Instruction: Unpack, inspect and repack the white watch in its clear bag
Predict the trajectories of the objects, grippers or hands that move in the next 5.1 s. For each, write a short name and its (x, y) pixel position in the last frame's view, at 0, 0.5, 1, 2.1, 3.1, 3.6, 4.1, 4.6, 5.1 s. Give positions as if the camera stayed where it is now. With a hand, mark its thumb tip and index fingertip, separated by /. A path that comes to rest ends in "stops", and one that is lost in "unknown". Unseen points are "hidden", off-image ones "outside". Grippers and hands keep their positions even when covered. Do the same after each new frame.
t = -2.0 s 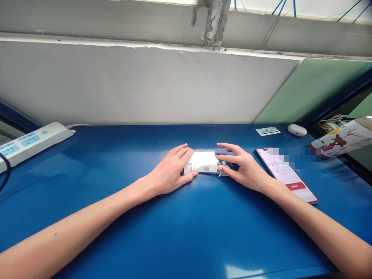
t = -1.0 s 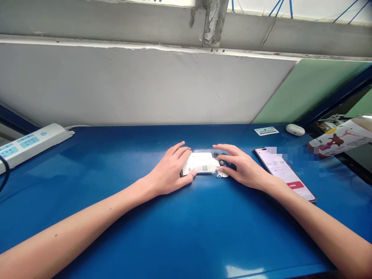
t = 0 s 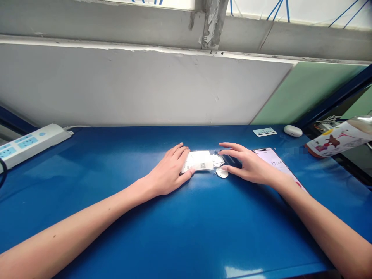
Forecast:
white wristwatch: (216, 161) (218, 162) (221, 160) (229, 149) (214, 144) (198, 149) (203, 146) stops
left hand: (194, 170)/(193, 153) (194, 171)/(194, 154) (194, 172)/(194, 155) (194, 170)/(188, 141) (206, 170)/(210, 177) (211, 163)/(216, 174) (208, 159)/(220, 172) stops
right hand: (225, 168)/(218, 157) (217, 168)/(212, 157) (221, 167)/(215, 157) (229, 155)/(226, 138) (200, 144)/(205, 143) (201, 129)/(187, 139) (203, 128)/(189, 132) (196, 134)/(184, 142) (201, 128)/(186, 141)

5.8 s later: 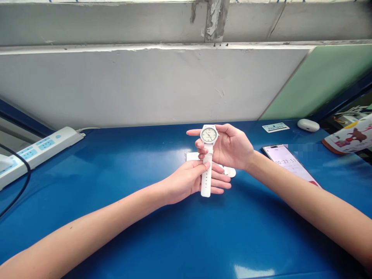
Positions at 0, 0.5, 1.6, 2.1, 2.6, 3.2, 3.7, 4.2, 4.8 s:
white wristwatch: (209, 143) (210, 144) (207, 143) (216, 130) (204, 142) (206, 147) (207, 148) (209, 145) (211, 150)
left hand: (216, 160)/(224, 173) (220, 161)/(226, 169) (216, 163)/(229, 173) (224, 170)/(229, 168) (216, 158)/(219, 158) (218, 160)/(224, 169) (218, 162)/(224, 171) (218, 158)/(223, 166) (199, 159)/(206, 147)
right hand: (212, 125)/(191, 134) (207, 124)/(199, 131) (208, 126)/(191, 134) (216, 116)/(212, 118) (204, 128)/(195, 134) (207, 125)/(195, 132) (218, 111)/(195, 134) (214, 116)/(196, 132) (224, 145)/(215, 144)

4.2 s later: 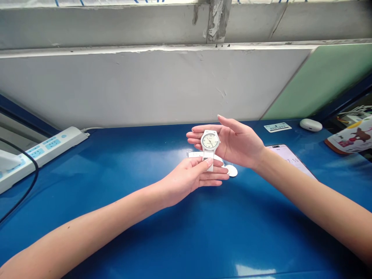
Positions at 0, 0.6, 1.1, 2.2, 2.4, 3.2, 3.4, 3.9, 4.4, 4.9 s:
white wristwatch: (210, 145) (212, 150) (222, 161) (225, 157) (225, 159) (223, 161) (222, 161) (217, 162) hidden hidden
clear plastic bag with white label: (201, 157) (201, 157) (211, 168) (207, 161) stops
left hand: (218, 158)/(224, 165) (200, 158)/(207, 147) (210, 170)/(218, 158) (205, 171)/(206, 155) (206, 173)/(207, 156) (206, 173)/(207, 156) (206, 173)/(207, 155) (205, 173)/(206, 156) (206, 170)/(207, 156) (206, 176)/(205, 154)
right hand: (215, 116)/(197, 132) (224, 145)/(215, 144) (226, 161)/(225, 157) (228, 156)/(227, 151) (226, 156)/(227, 154) (230, 159)/(227, 152) (235, 156)/(228, 154) (226, 166)/(219, 151) (223, 165)/(219, 149) (230, 158)/(224, 152)

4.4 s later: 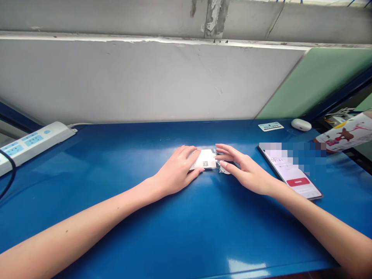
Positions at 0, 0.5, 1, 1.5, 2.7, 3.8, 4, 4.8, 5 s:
left hand: (202, 168)/(203, 154) (202, 174)/(202, 152) (202, 173)/(202, 153) (201, 174)/(202, 153) (200, 172)/(202, 153) (201, 170)/(206, 154) (201, 172)/(211, 155) (201, 173)/(199, 138) (202, 178)/(203, 144)
right hand: (220, 163)/(215, 147) (226, 156)/(221, 150) (218, 170)/(212, 159) (220, 167)/(210, 161) (216, 172)/(207, 163) (226, 156)/(214, 148) (222, 161)/(213, 153) (215, 146)/(212, 143) (215, 149)/(211, 143)

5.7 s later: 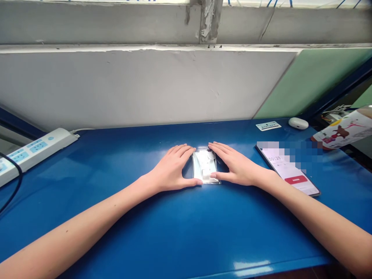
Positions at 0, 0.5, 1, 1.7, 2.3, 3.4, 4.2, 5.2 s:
clear plastic bag with white label: (205, 166) (204, 164) (204, 163) (204, 162) (201, 158) (202, 159) stops
left hand: (202, 184)/(197, 151) (201, 180)/(196, 150) (201, 182)/(197, 150) (200, 179)/(196, 148) (192, 164)/(194, 149) (196, 169)/(192, 149) (198, 172)/(191, 147) (198, 174)/(193, 149)
right hand: (211, 177)/(208, 147) (212, 180)/(209, 144) (212, 179)/(208, 145) (211, 175)/(207, 144) (215, 159)/(212, 149) (213, 165)/(210, 148) (216, 168)/(211, 146) (220, 171)/(213, 146)

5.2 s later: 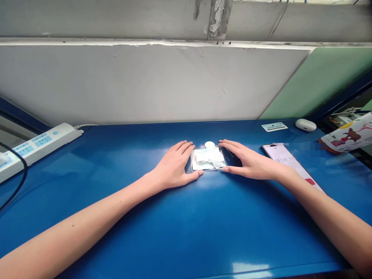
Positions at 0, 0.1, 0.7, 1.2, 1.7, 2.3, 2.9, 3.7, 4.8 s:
left hand: (203, 173)/(197, 148) (203, 172)/(196, 148) (201, 167)/(196, 149) (199, 166)/(198, 145) (200, 171)/(200, 141) (201, 172)/(198, 152) (201, 174)/(199, 152) (197, 169)/(196, 153) (201, 169)/(200, 154)
right hand: (225, 171)/(217, 145) (224, 171)/(218, 145) (223, 163)/(216, 149) (229, 150)/(224, 149) (225, 150)/(220, 149) (220, 162)/(214, 149) (224, 158)/(210, 149) (226, 155)/(216, 154) (217, 166)/(212, 157)

